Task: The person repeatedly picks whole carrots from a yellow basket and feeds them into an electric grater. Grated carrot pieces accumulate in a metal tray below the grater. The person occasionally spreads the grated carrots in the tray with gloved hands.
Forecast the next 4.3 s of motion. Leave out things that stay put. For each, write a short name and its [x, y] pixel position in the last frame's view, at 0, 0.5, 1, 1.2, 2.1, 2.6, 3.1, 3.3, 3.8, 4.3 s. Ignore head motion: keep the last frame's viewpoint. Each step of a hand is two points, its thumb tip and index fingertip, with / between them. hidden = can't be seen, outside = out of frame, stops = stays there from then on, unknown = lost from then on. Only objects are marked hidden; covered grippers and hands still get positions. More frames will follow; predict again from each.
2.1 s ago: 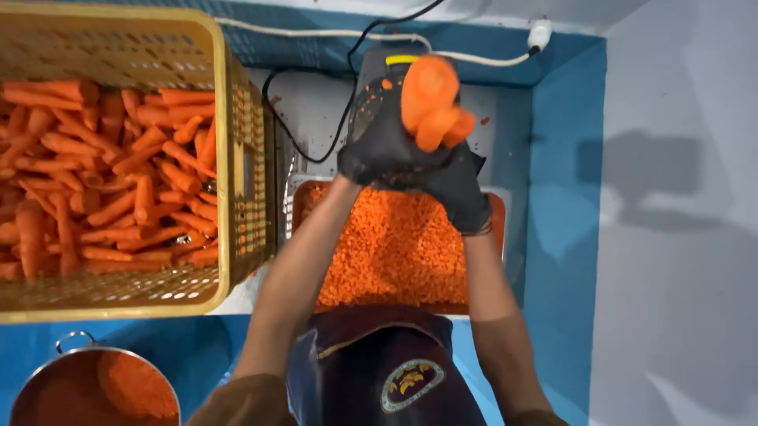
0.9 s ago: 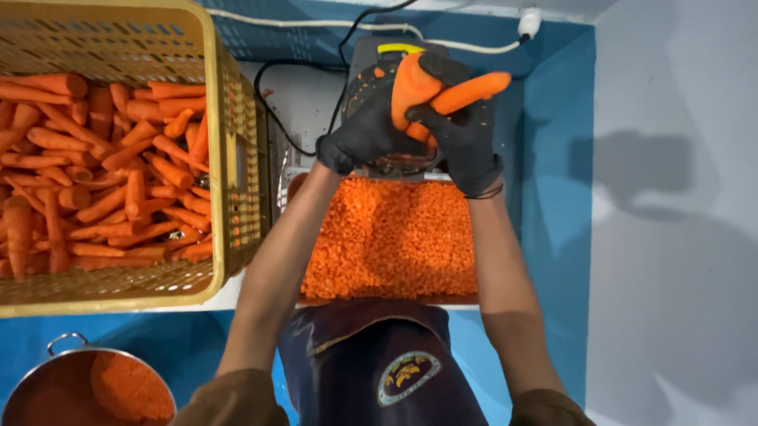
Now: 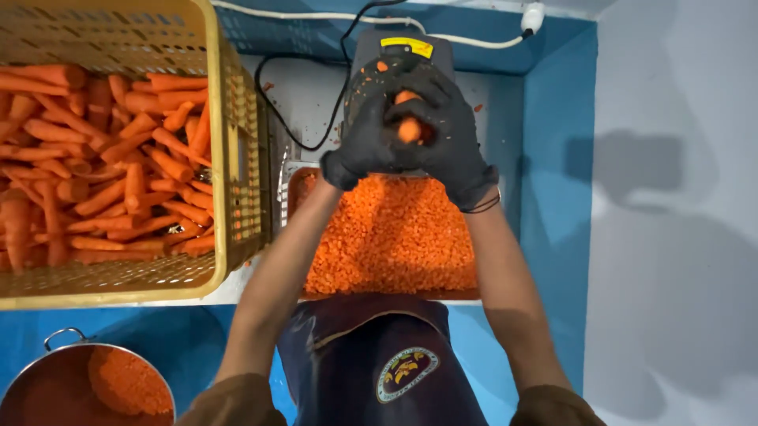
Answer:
bunch of whole carrots: [409, 118] [406, 127] [411, 128] [412, 124] [409, 143] [414, 143] [419, 142] [421, 142] [412, 143] hidden
left hand: [423, 148]/[422, 97] [428, 141]/[434, 101] [420, 143]/[415, 100] [421, 149]/[406, 96] [429, 151]/[418, 109] [422, 127]/[409, 91] [406, 108]/[394, 87] [332, 173]/[337, 165] [401, 222]/[411, 220] [425, 239]/[435, 217]
right hand: [383, 143]/[389, 110] [439, 127]/[434, 107] [433, 114]/[418, 89] [431, 114]/[416, 87] [399, 102]/[386, 73] [401, 115]/[390, 77] [395, 146]/[405, 111] [397, 134]/[401, 126] [390, 136]/[386, 104] [392, 131]/[390, 118]

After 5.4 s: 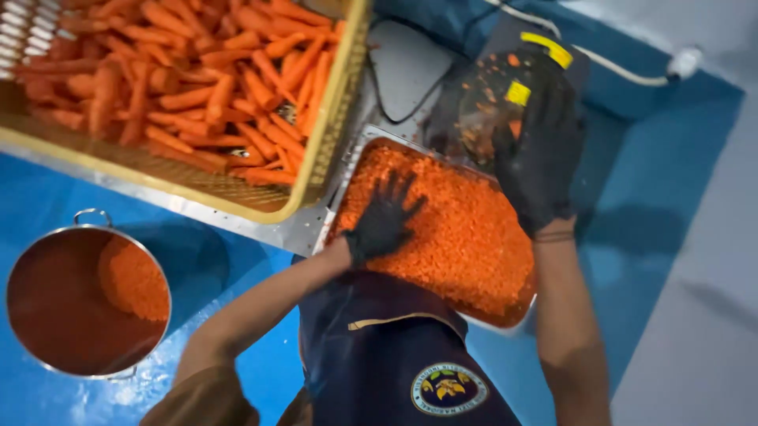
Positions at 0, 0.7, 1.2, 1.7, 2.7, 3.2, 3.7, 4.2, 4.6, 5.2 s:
bunch of whole carrots: hidden [275, 55] [286, 50] outside [547, 87] [540, 101] [540, 106] [549, 115] [531, 97] [534, 82]
long thin carrot: hidden hidden hidden hidden [595, 136] [591, 126] [594, 126] [583, 144] [568, 121] [556, 138]
left hand: [413, 233]/[424, 197] [296, 81]/[295, 34] [303, 63]/[293, 42] [528, 33]/outside [577, 119]/[590, 54] [557, 122]/[566, 76] [546, 136]/[562, 85] [574, 118]/[579, 86] [556, 77]/[568, 57] [555, 72]/[571, 21]
right hand: [490, 124]/[536, 66] [448, 133]/[495, 63] [461, 125]/[515, 65] [540, 126]/[581, 58] [549, 133]/[568, 113] [554, 124]/[565, 105] [580, 128]/[587, 107] [586, 127]/[551, 127] [558, 103]/[563, 98] [612, 127]/[580, 125]

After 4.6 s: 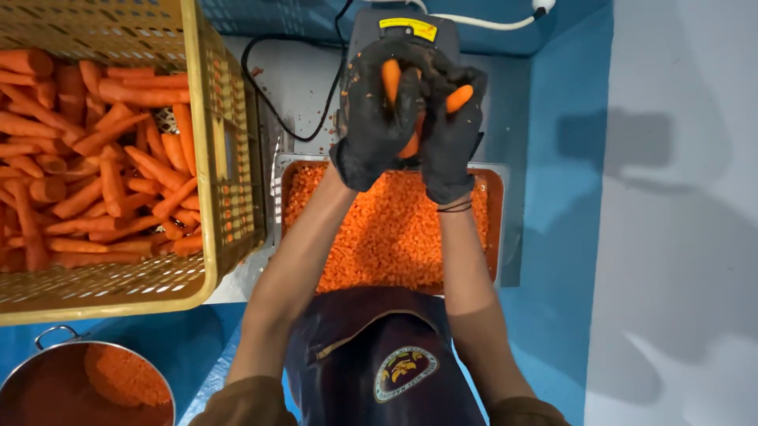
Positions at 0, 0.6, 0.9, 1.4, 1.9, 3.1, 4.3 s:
bunch of whole carrots: [399, 101] [392, 89] [405, 83] [415, 73] [406, 100] hidden hidden
long thin carrot: [457, 99] [453, 118] hidden hidden hidden hidden hidden
pile of diced carrots: [388, 228] [388, 228] [388, 228] [388, 228] [388, 228] [398, 222] [390, 208]
left hand: [416, 71]/[418, 49] [411, 69]/[398, 19] [436, 82]/[426, 30] [432, 62]/[429, 27] [417, 109]/[418, 76] [345, 178]/[352, 170] [387, 272]/[403, 251]
right hand: [439, 85]/[444, 77] [500, 93]/[472, 97] [446, 91]/[429, 74] [453, 92]/[441, 66] [432, 102]/[426, 78] [395, 101]/[389, 62] [398, 141]/[399, 83]

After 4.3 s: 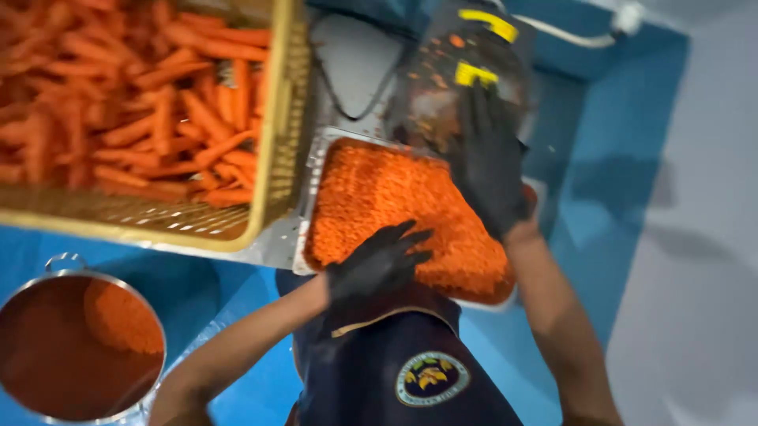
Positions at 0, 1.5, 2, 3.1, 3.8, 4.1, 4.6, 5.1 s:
bunch of whole carrots: hidden outside [485, 49] [451, 97] [459, 58] [480, 51] [473, 123] [477, 135]
small carrot piece: hidden hidden [452, 213] [452, 213] [452, 213] [452, 213] [452, 213] [431, 208]
pile of diced carrots: [409, 215] [397, 227] stops
left hand: [408, 274]/[427, 255] [145, 51]/[129, 1] [495, 99]/[499, 38] [435, 80]/[449, 62] [429, 10]/[459, 38] [486, 27]/[501, 23] [487, 122]/[500, 93] [477, 125]/[493, 98]
right hand: [449, 146]/[464, 90] [430, 125]/[445, 75] [470, 120]/[498, 86] [481, 103]/[480, 68] [465, 101]/[490, 49] [452, 108]/[500, 56] [485, 164]/[538, 122] [435, 211]/[428, 196]

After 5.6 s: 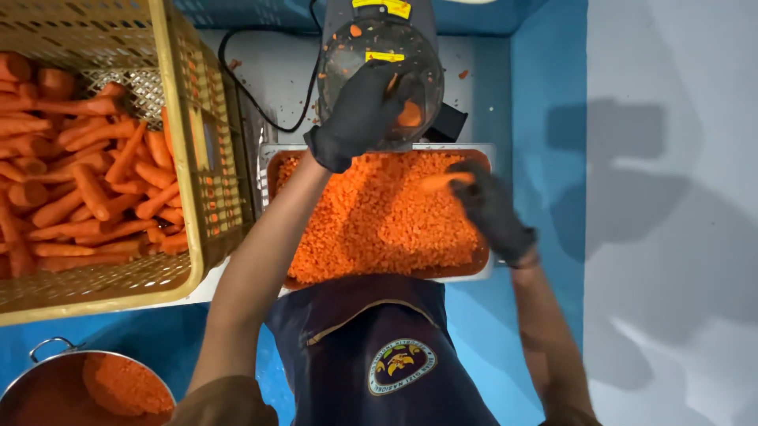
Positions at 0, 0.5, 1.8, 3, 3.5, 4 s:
bunch of whole carrots: [404, 104] [389, 101] [356, 85] hidden hidden hidden
small carrot piece: [443, 181] [412, 104] hidden hidden hidden hidden
black plastic food pusher: [447, 123] [447, 123] [447, 123] [466, 76] [396, 79] [382, 111]
left hand: [415, 85]/[418, 66] [403, 80]/[406, 66] [377, 83]/[378, 56] [384, 89]/[394, 70] [369, 74]/[374, 39] [315, 80]/[307, 42]
right hand: [451, 182]/[453, 171] [407, 106]/[416, 86] [396, 97]/[401, 51] [465, 101]/[485, 51] [383, 127]/[367, 47] [359, 109]/[342, 56]

